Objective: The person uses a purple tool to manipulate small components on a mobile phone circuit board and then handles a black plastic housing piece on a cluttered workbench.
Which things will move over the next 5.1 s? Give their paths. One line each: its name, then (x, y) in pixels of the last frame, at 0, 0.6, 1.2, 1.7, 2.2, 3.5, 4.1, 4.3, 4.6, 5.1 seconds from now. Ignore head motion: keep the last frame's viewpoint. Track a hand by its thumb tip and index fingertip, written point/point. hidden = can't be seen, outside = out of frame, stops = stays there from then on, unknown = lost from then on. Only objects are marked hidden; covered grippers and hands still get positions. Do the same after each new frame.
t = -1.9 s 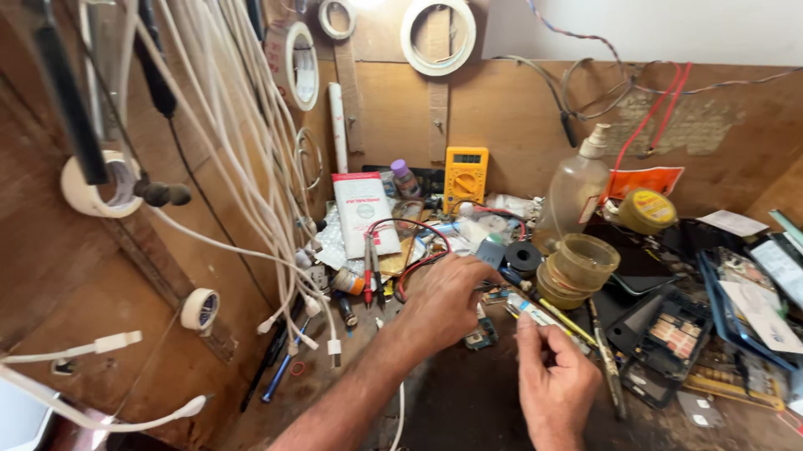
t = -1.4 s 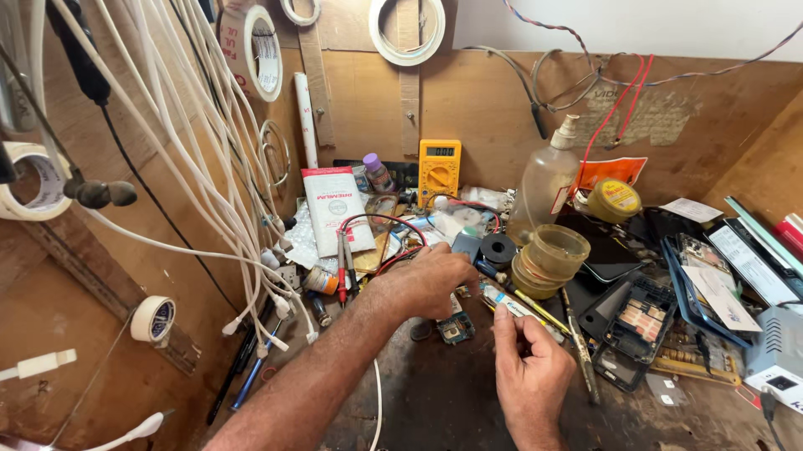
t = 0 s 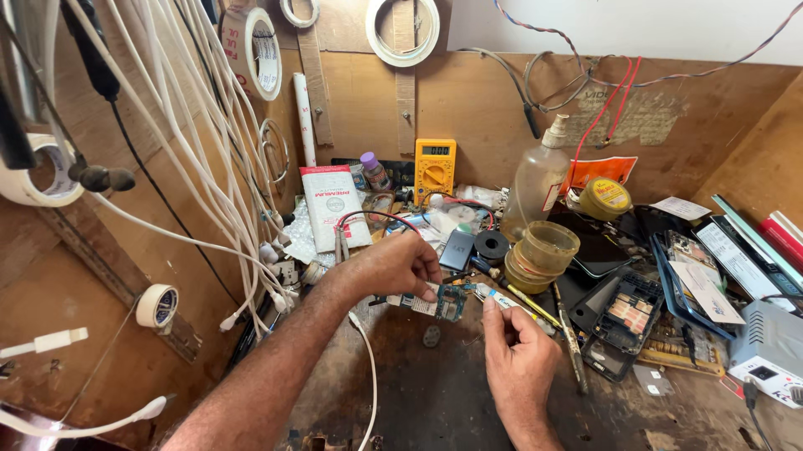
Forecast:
blue phone circuit board: (427, 301) (423, 292) (419, 312) (422, 328) (419, 332) (416, 332) (413, 333) (416, 334) (414, 333) (413, 325)
left hand: (430, 302)/(433, 283) (434, 282)/(430, 269) (424, 301)/(422, 289) (427, 319)/(423, 303) (425, 324)/(426, 305) (423, 322)/(423, 308) (422, 321)/(424, 306) (424, 321)/(425, 306) (423, 318)/(424, 304) (421, 311)/(423, 298)
right hand: (490, 304)/(490, 325) (471, 323)/(478, 305) (458, 331)/(466, 310) (466, 327)/(470, 308) (461, 326)/(466, 313) (445, 332)/(457, 309) (446, 331)/(458, 299) (448, 331)/(458, 301) (449, 328)/(457, 301) (455, 317)/(462, 299)

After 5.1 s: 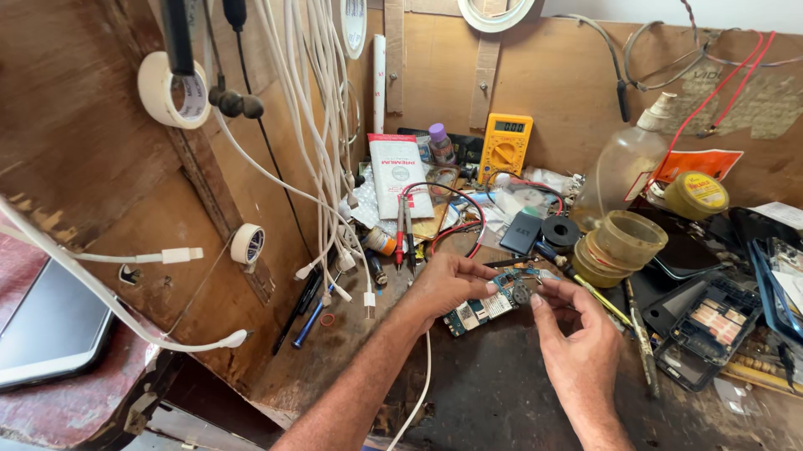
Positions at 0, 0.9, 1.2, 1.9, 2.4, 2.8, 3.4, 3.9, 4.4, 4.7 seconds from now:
blue phone circuit board: (487, 304) (485, 325) (480, 327) (487, 321) (486, 324) (485, 326) (486, 324) (484, 319) (491, 304) (486, 304)
left hand: (494, 292)/(495, 279) (489, 306)/(492, 299) (484, 306)/(485, 297) (488, 301)/(491, 293) (488, 303)/(490, 294) (489, 306)/(492, 297) (489, 305)/(490, 292) (488, 298)/(488, 286) (498, 285)/(506, 274) (492, 287)/(502, 276)
right hand: (537, 302)/(546, 284) (537, 323)/(542, 313) (518, 322)/(527, 316) (520, 318)/(526, 305) (519, 323)/(522, 303) (518, 326)/(520, 306) (528, 319)/(529, 308) (523, 300)/(527, 291) (541, 295)/(543, 288) (535, 296)/(537, 288)

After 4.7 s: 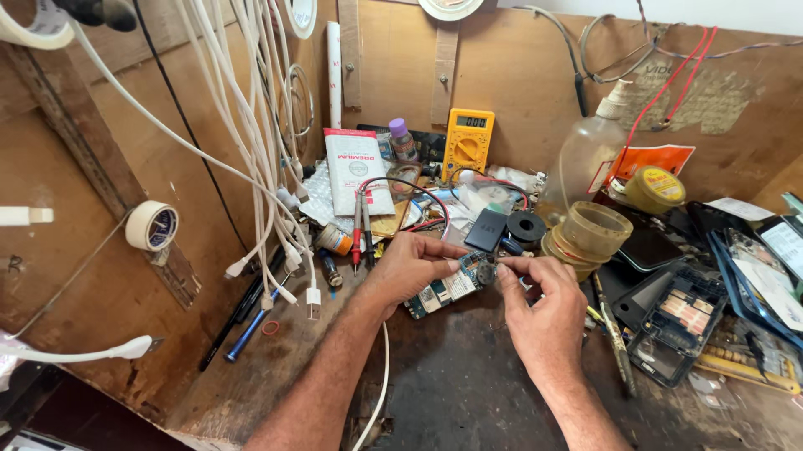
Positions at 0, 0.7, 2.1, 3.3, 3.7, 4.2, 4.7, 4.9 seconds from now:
blue phone circuit board: (449, 287) (444, 286) (443, 288) (444, 279) (462, 288) (464, 297) stops
left hand: (456, 269)/(466, 258) (453, 270)/(464, 257) (454, 272)/(464, 256) (452, 259)/(455, 239) (460, 265)/(457, 248) (465, 273)/(467, 253) (467, 274)/(472, 260) (468, 276)/(474, 261)
right hand: (502, 270)/(504, 263) (485, 282)/(487, 262) (483, 289)/(488, 264) (509, 270)/(515, 261) (500, 274)/(505, 268) (501, 276)/(504, 271) (496, 270)/(498, 259) (492, 266)/(494, 253)

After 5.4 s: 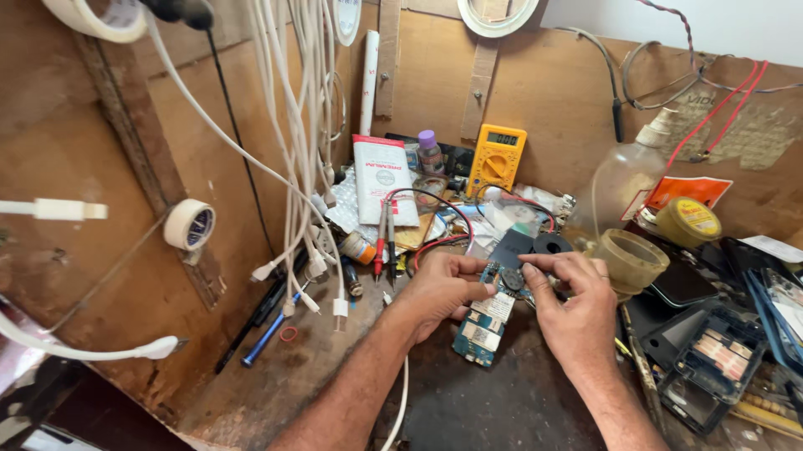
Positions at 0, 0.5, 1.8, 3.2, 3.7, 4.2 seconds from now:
right hand: (526, 271)/(525, 259) (512, 287)/(520, 274) (507, 293)/(517, 277) (521, 287)/(521, 276) (520, 286)/(516, 271) (511, 288)/(516, 276)

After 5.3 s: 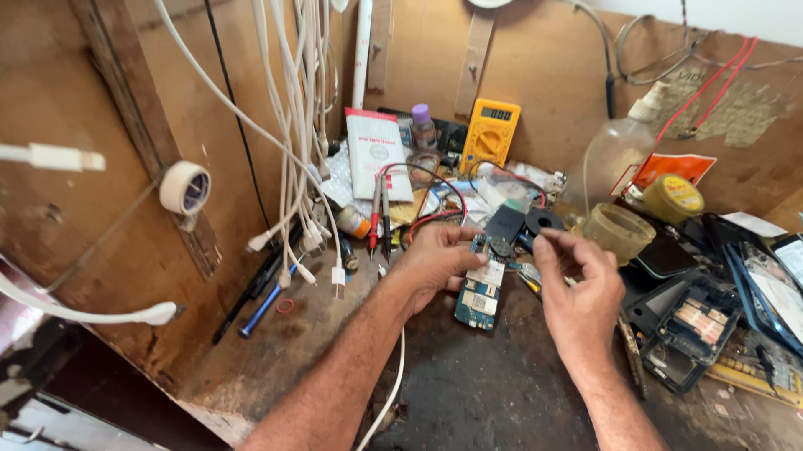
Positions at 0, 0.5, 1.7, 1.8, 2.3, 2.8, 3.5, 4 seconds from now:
black plastic phone housing frame: (693, 328) (693, 328) (693, 328) (693, 328) (697, 344) (743, 300) (704, 301) (511, 288)
left hand: (485, 261)/(492, 241) (484, 267)/(487, 244) (492, 269)/(493, 250) (492, 270)/(492, 248) (488, 270)/(488, 247) (485, 269)/(485, 244) (488, 269)/(495, 251) (477, 237)/(490, 247)
right hand: (537, 243)/(546, 233) (554, 270)/(562, 255) outside (766, 365)/(761, 333) (730, 386)/(726, 360) outside (791, 311)/(799, 286) (543, 252)/(538, 242)

